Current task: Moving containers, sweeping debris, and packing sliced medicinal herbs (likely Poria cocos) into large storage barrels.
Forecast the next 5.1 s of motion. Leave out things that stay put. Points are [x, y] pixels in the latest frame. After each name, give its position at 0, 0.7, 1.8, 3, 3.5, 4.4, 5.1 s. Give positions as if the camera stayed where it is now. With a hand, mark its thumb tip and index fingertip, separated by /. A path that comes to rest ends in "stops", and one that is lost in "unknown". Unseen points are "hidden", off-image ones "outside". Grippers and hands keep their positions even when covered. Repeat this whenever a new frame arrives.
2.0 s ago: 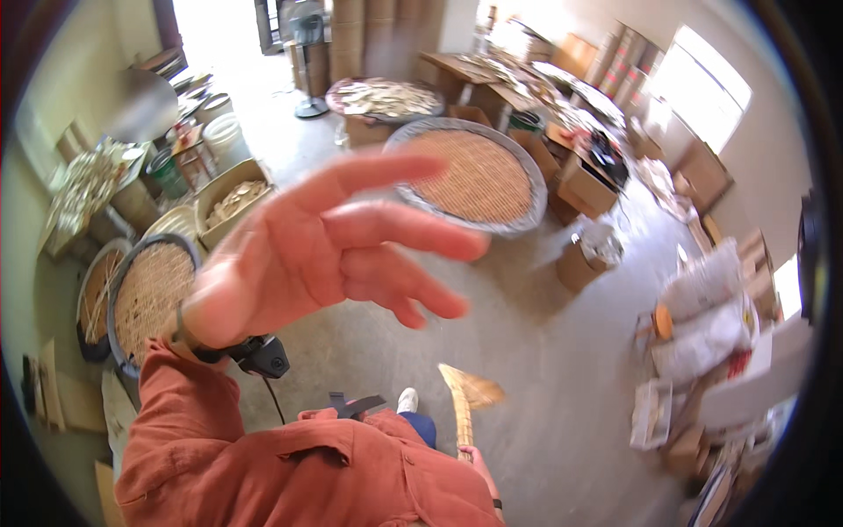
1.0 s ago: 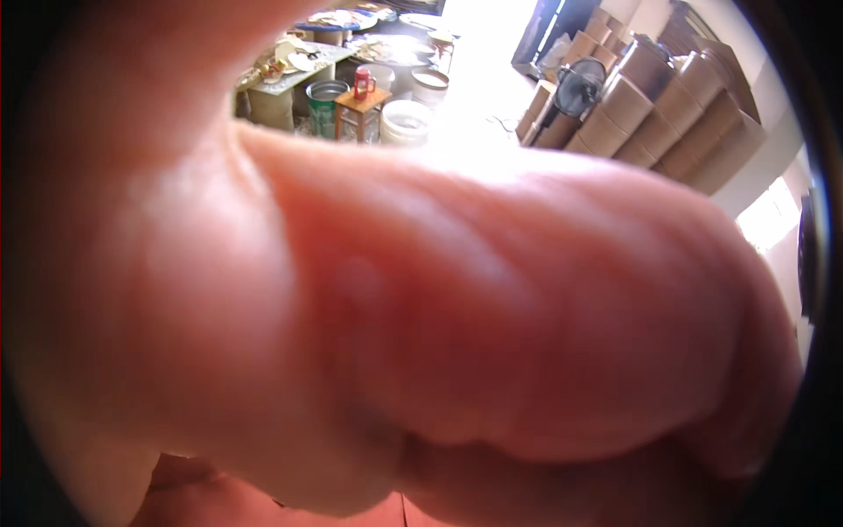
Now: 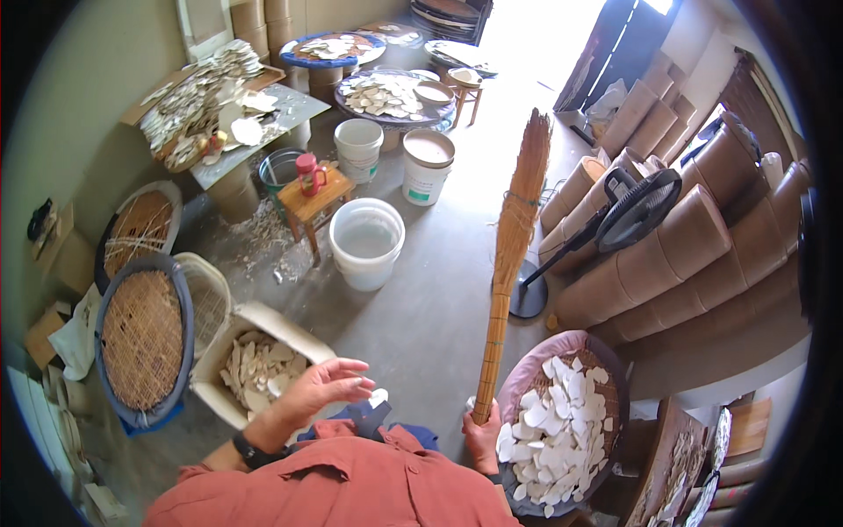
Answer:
straw broom: [511, 257] [552, 135] [536, 80] [485, 39] [463, 31] [434, 38] [439, 33]
left hand: [359, 383]/[367, 370] [516, 161]/[513, 164] [518, 58]/[518, 61] [504, 34]/[502, 34] [483, 25]/[479, 24] [463, 14]/[460, 16] [465, 17]/[462, 18]
right hand: [468, 414]/[478, 405] [544, 205]/[548, 202] [541, 101]/[542, 101] [518, 49]/[515, 49] [489, 34]/[488, 36] [453, 34]/[454, 36] [453, 28]/[455, 29]

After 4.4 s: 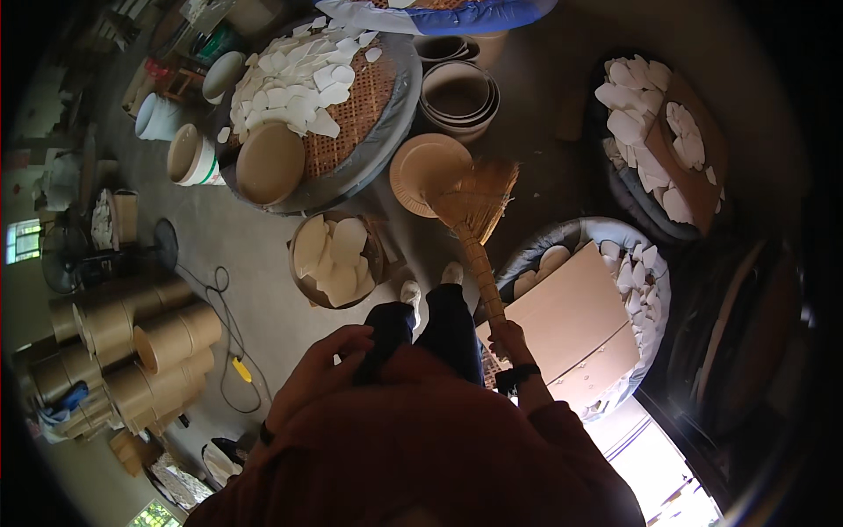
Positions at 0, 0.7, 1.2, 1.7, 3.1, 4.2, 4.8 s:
straw broom: [473, 231] [520, 256] [538, 206] [535, 193] [585, 170] [574, 154] [542, 128]
left hand: [361, 357]/[369, 332] [330, 353]/[334, 329] [395, 277]/[401, 262] [425, 210]/[422, 209] [520, 191]/[513, 176] [439, 107]/[436, 117] [433, 139]/[426, 143]
right hand: [493, 322]/[492, 326] [539, 339]/[535, 347] [556, 278]/[559, 288] [557, 225]/[562, 218] [596, 217]/[602, 202] [574, 176]/[583, 173] [529, 98]/[528, 91]

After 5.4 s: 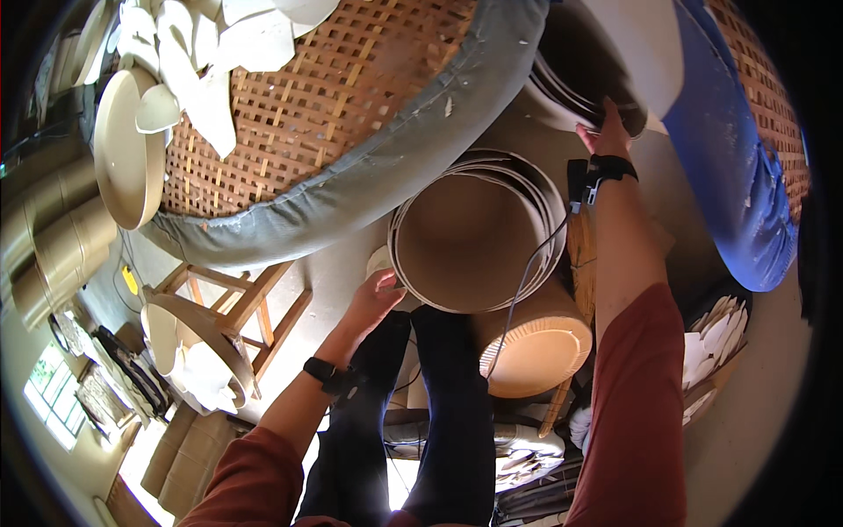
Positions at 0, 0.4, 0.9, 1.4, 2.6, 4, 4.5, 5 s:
stack of nested cardboard drum shells: [477, 232] [477, 232] [477, 232] [477, 232] [477, 232] [477, 232] [477, 232] [547, 262]
rolled cardboard sleeve: [586, 72] [613, 194] [613, 413] [564, 390] [600, 446] [480, 257] [480, 257] [511, 253]
left hand: [403, 287]/[396, 270] [407, 329]/[408, 305] [498, 460]/[495, 394] [395, 444]/[412, 418] outside/[493, 502] [440, 304]/[409, 289] [414, 253]/[383, 233] [447, 272]/[433, 244]
right hand: [612, 97]/[600, 110] [627, 268]/[632, 257] [581, 473]/[603, 461] [556, 443]/[581, 416] [566, 517]/[568, 499] [489, 391]/[479, 373] [499, 381]/[497, 366] [508, 408]/[507, 401]

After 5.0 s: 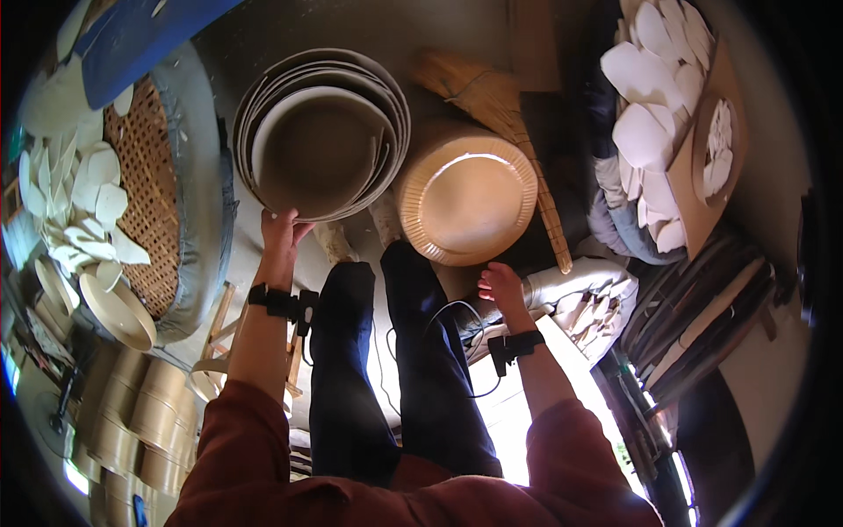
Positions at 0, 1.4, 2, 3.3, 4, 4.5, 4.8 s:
straw broom: [504, 119] [554, 157] [602, 223] [689, 309] [632, 368] [644, 404] [664, 414]
stack of nested cardboard drum shells: [321, 134] [404, 437] [433, 476] [511, 216] stops
rolled cardboard sleeve: [320, 150] [396, 496] [422, 525] [511, 271] stops
left hand: [296, 207]/[282, 196] [326, 471]/[284, 430] [379, 488]/[343, 455] [321, 494]/[302, 459] [291, 526]/[276, 499] outside/[263, 509] outside/[259, 509]
right hand: [485, 271]/[487, 264] [575, 359]/[583, 345] [607, 383]/[615, 373] [582, 468]/[584, 460] [516, 499]/[525, 489] [512, 503]/[519, 498] [516, 510]/[525, 496]

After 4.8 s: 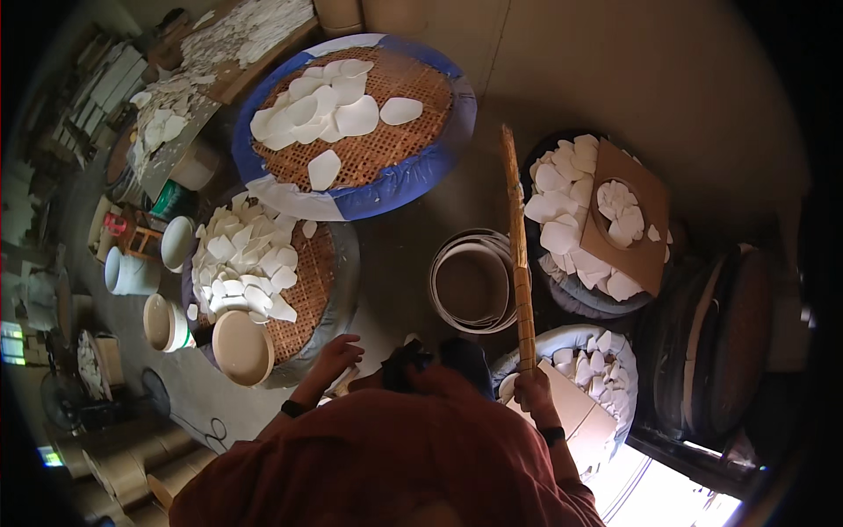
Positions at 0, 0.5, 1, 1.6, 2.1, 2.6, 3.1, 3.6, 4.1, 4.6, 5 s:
straw broom: [519, 250] [506, 222] [522, 198] [519, 189] [528, 163] [482, 42] [246, 149] [160, 354] [214, 474] [268, 504] outside
left hand: [357, 350]/[357, 338] [351, 347]/[348, 336] [388, 342]/[381, 326] [378, 346]/[373, 338] [415, 345]/[407, 326] [410, 400]/[398, 384] [380, 456]/[366, 445] [412, 468]/[399, 465] [400, 526]/[392, 522] outside outside
right hand: [516, 377]/[520, 369] [520, 321]/[515, 318] [539, 265]/[540, 272] [531, 246]/[532, 253] [557, 238]/[552, 238] [512, 194]/[507, 176] [380, 289]/[374, 274] [297, 358]/[288, 350] [310, 433]/[303, 430] [321, 486]/[315, 484] outside

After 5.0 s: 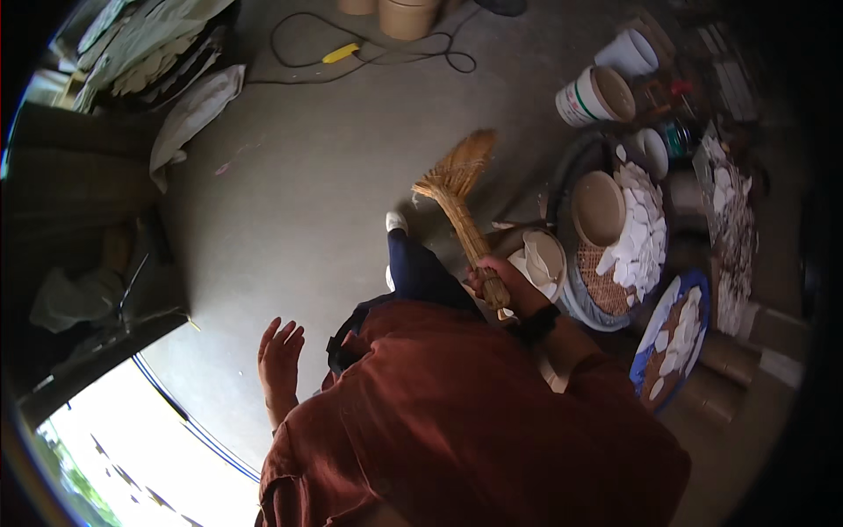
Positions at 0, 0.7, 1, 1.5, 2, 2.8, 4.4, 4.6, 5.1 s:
straw broom: [456, 204] [464, 56] [448, 53] [475, 202] outside [225, 524] [170, 480] [167, 480] [189, 488]
left hand: [284, 334]/[284, 318] [375, 75]/[379, 95] [423, 58]/[420, 79] [405, 215]/[429, 229] [224, 492]/[245, 501] outside outside outside outside
right hand: [482, 262]/[473, 267] [429, 123]/[412, 133] [363, 134]/[380, 143] [269, 291]/[290, 298] [168, 421]/[184, 435] [165, 468]/[167, 467] [160, 470]/[158, 468] [158, 469]/[155, 467] [166, 474]/[163, 470]

